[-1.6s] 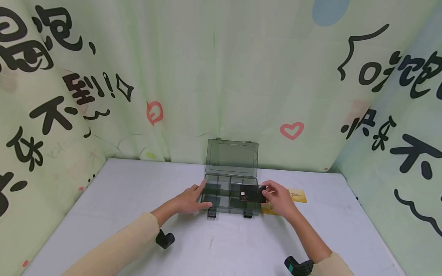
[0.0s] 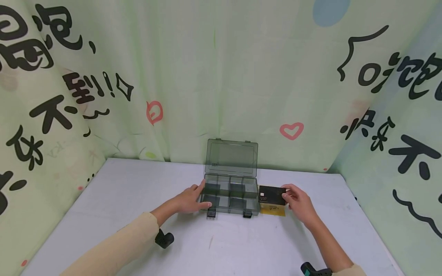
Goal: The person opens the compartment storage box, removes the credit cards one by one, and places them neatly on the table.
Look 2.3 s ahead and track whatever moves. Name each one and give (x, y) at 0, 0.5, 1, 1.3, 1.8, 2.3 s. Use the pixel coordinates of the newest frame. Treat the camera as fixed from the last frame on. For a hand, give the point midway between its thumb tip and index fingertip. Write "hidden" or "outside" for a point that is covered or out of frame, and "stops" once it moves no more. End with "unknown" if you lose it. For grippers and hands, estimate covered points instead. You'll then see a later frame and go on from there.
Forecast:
black credit card: (273, 195) (280, 198) (289, 202) (296, 205) (301, 209) (300, 208)
right hand: (286, 190) (293, 191) (302, 196) (309, 200) (313, 203) (312, 203)

